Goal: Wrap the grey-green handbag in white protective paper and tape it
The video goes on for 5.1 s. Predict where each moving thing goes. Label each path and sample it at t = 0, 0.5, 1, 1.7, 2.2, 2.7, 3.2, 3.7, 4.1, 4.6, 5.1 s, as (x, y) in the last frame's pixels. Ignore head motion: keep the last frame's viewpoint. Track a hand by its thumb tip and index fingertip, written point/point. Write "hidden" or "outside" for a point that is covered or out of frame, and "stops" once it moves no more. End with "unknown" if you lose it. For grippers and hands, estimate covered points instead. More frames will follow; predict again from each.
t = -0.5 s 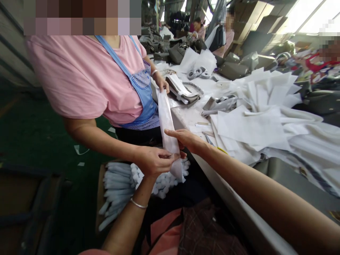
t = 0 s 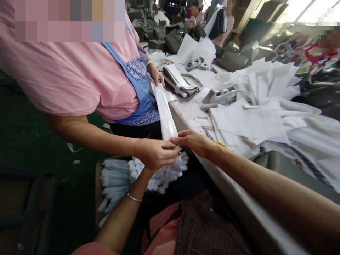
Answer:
folded white paper strip: (169, 129) (172, 105) (177, 102) (188, 98) (190, 103) (193, 126) (186, 133) (189, 123) (189, 123) (192, 130) (193, 143)
left hand: (177, 151)/(180, 156) (187, 128)/(183, 124) (199, 125)/(186, 123) (205, 126)/(191, 121) (204, 129)/(200, 138) (205, 154)/(202, 154) (196, 169)/(195, 166) unknown
right hand: (168, 141)/(175, 146) (185, 118)/(187, 127) (190, 122)/(190, 130) (196, 122)/(194, 129) (195, 121)/(199, 124) (190, 120)/(195, 125) (188, 126)/(187, 128) (193, 126)/(190, 130) (192, 128)/(187, 136) (201, 149)/(192, 153) (202, 162)/(189, 164)

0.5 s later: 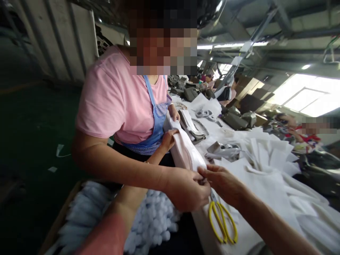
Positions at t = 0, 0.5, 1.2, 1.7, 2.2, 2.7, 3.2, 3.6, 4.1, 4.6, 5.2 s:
folded white paper strip: (187, 150) (192, 149) (202, 148) (202, 153) (201, 176) (190, 180) (198, 172) (198, 171) (199, 180) (199, 196) (197, 200)
left hand: (197, 178)/(192, 171) (211, 180)/(198, 173) (216, 184)/(203, 173) (212, 184)/(208, 193) (211, 216)/(207, 216) (195, 234)/(192, 228) unknown
right hand: (199, 169)/(197, 176) (201, 173)/(198, 180) (206, 174)/(202, 180) (205, 172)/(207, 177) (199, 169)/(203, 175) (195, 174)/(194, 175) (201, 176)/(197, 179) (201, 179)/(192, 185) (206, 208)/(194, 208) (207, 228)/(189, 225) (204, 250)/(189, 250)

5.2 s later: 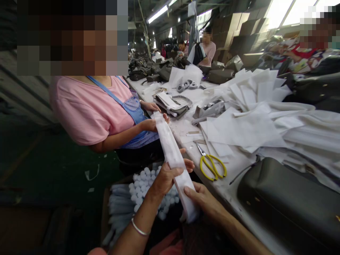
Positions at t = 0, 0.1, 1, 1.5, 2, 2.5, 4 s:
folded white paper strip: (175, 163) (177, 166) (175, 158) (157, 113) (164, 130) (164, 126) (170, 159)
left hand: (185, 172)/(185, 152) (186, 169)/(186, 151) (171, 115)/(168, 112) (161, 94)/(160, 89) (174, 110)/(171, 108) (176, 133)/(178, 131) (178, 164)/(179, 160)
right hand: (185, 193)/(182, 198) (186, 198)/(184, 208) (185, 206)/(182, 203) (192, 203)/(188, 197) (194, 183)/(191, 180) (179, 126)/(174, 129) (181, 171)/(181, 176)

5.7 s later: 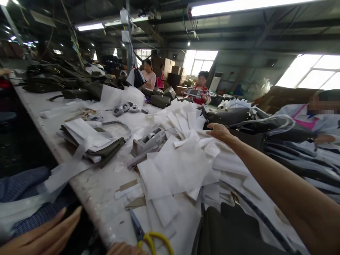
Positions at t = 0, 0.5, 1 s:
bundle of long white paper strips: (208, 144) (201, 138) (202, 128)
right hand: (208, 133)/(207, 127) (212, 138)/(214, 135) (208, 118)/(207, 112)

